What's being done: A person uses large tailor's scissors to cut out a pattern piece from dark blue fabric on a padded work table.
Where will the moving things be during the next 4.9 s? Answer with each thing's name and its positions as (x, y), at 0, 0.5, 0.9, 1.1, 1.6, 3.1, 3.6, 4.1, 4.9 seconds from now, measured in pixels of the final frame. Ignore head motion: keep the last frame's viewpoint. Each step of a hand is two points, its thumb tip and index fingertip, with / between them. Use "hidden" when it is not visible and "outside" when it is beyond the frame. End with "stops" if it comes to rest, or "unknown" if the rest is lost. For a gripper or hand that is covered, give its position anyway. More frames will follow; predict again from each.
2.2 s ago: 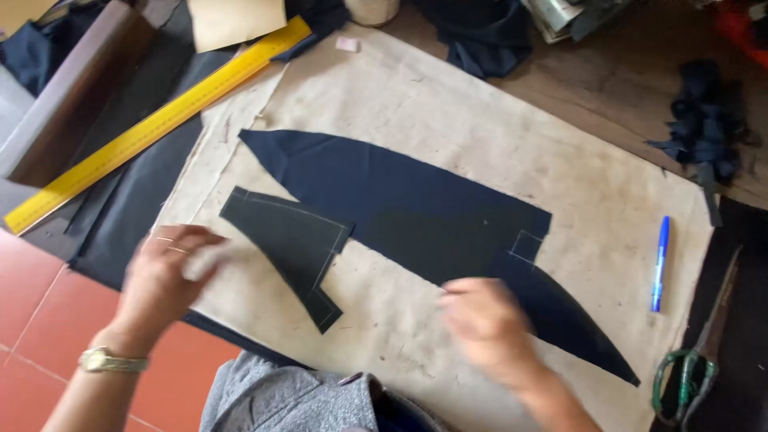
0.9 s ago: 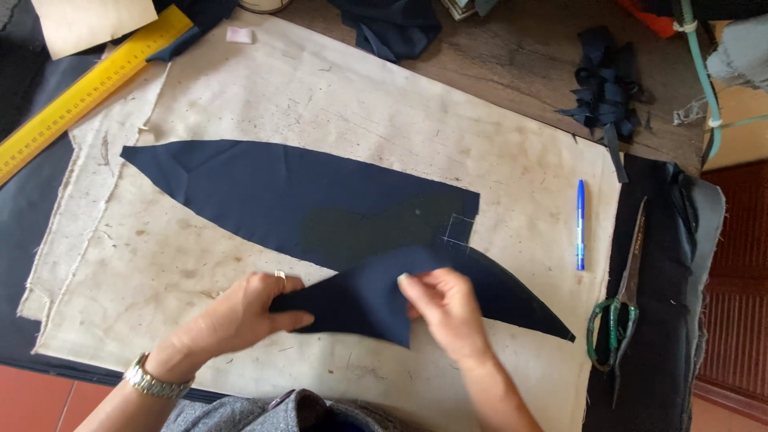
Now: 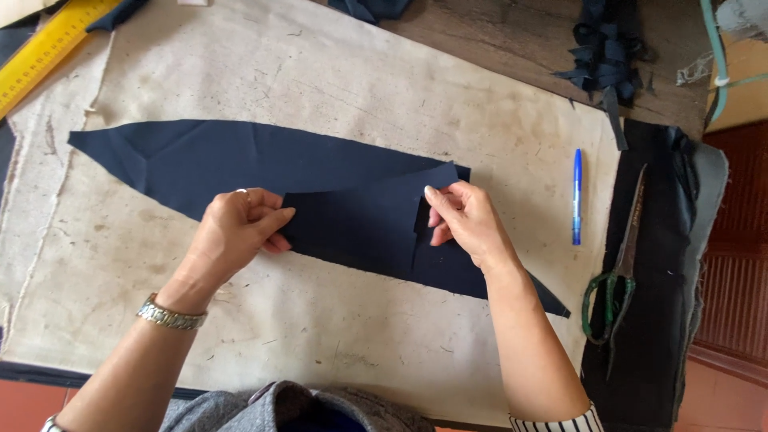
left hand: (286, 214)/(287, 214) (292, 217)/(288, 216) (292, 229)/(291, 224) (296, 223)/(291, 216) (271, 204)/(285, 227) (287, 214)/(283, 218) (280, 210)/(278, 223) (267, 209)/(279, 231) (283, 230)/(278, 237)
right hand: (428, 190)/(428, 200) (442, 173)/(445, 183) (455, 189)/(459, 196) (446, 191)/(453, 195) (455, 181)/(455, 191) (452, 176)/(459, 180) (466, 169)/(457, 182) (454, 179)/(458, 185) (449, 181)/(458, 186)

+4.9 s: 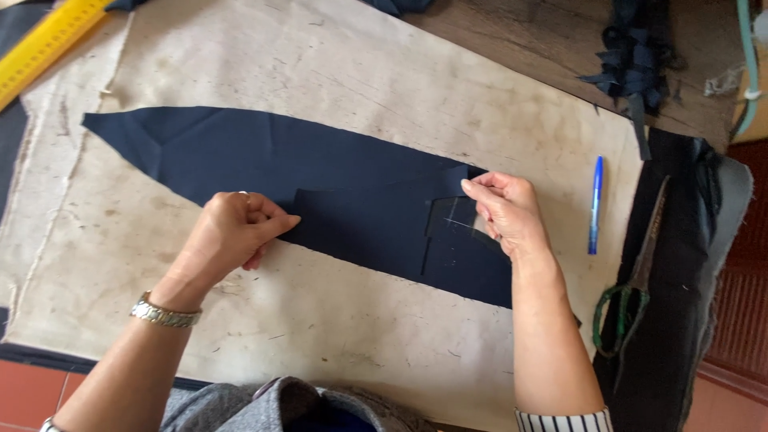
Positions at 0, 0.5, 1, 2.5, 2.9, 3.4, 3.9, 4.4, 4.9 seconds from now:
left hand: (289, 225)/(284, 231) (289, 227)/(283, 232) (289, 231)/(282, 237) (295, 231)/(287, 237) (290, 230)/(285, 236) (294, 229)/(286, 234) (293, 228)/(286, 231) (271, 198)/(266, 205) (345, 284)/(371, 258)

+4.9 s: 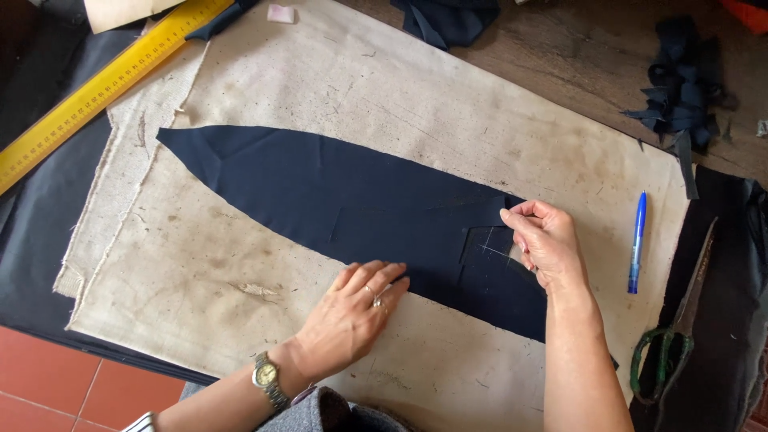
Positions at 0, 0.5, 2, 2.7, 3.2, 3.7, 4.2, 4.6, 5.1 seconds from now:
left hand: (381, 302)/(407, 280) (389, 278)/(392, 250) (421, 294)/(422, 235) (290, 273)/(272, 213) (278, 264)/(260, 215) (278, 261)/(259, 215) (280, 263)/(260, 213) (278, 266)/(259, 218) (272, 267)/(257, 223)
right hand: (503, 213)/(509, 224) (515, 208)/(513, 223) (422, 258)/(440, 215) (580, 276)/(612, 250) (669, 346)/(703, 333) (664, 347)/(700, 331) (665, 345)/(699, 331) (668, 350)/(702, 332) (662, 358)/(702, 336)

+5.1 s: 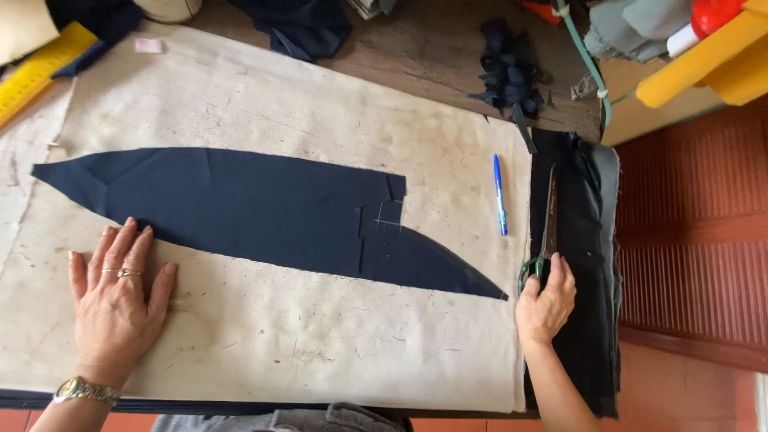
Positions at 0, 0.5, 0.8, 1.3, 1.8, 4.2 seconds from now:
large green-handled tailor's scissors: (546, 253) (548, 257) (559, 260) (332, 338) hidden (185, 314)
left hand: (171, 270)/(148, 232) (167, 270)/(145, 232) (159, 273)/(139, 234) (113, 276)/(127, 243) (128, 290)/(149, 252) (130, 289)/(153, 247)
right hand: (536, 280)/(557, 255) (532, 295)/(559, 256) (549, 289)/(572, 263) (345, 358)/(342, 357) unknown

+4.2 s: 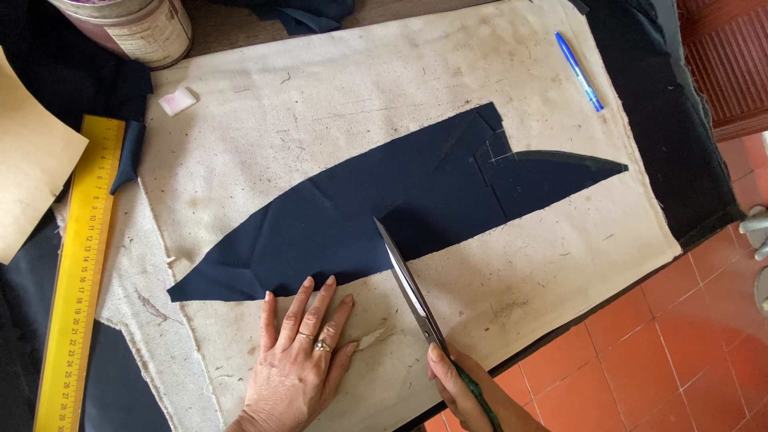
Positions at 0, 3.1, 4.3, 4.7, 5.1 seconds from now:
large green-handled tailor's scissors: (432, 334) (544, 165) (572, 182) (573, 183) (589, 186)
left hand: (356, 343)/(351, 295) (377, 362)/(351, 343) (377, 367)/(353, 346) (379, 367)/(354, 347) (375, 361)/(352, 344)
right hand: (444, 403)/(426, 356) (556, 178)/(555, 202) (583, 194)/(582, 221) (588, 196)/(584, 221) (594, 203)/(597, 224)

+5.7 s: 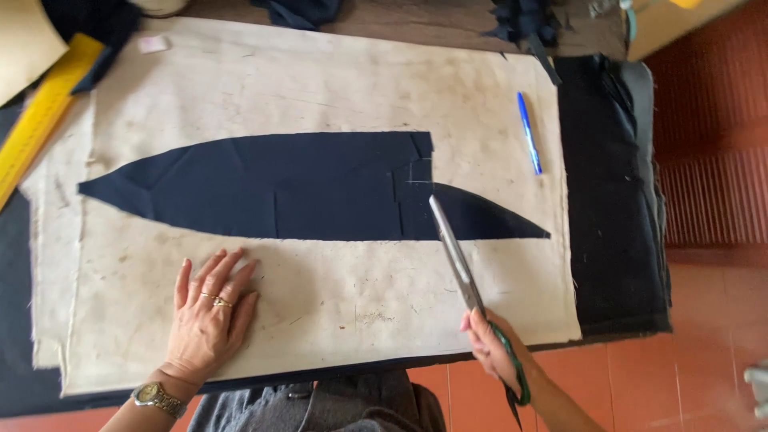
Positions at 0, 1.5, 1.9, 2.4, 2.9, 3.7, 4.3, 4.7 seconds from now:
large green-handled tailor's scissors: (473, 298) (409, 304) (407, 303) (410, 308) (411, 309) (408, 297) (479, 315) (537, 226)
left hand: (251, 295)/(254, 265) (338, 256)/(349, 225) (340, 257)/(351, 227) (341, 255)/(352, 224) (342, 254)/(353, 223) (342, 254)/(353, 223) (351, 247)/(357, 211) (416, 189)/(395, 143)
right hand: (477, 313)/(463, 335) (409, 318)/(388, 343) (405, 317)/(387, 344) (392, 357)/(402, 329) (400, 337)/(401, 342) (379, 355)/(391, 320) (494, 334)/(482, 326) (548, 236)/(546, 262)

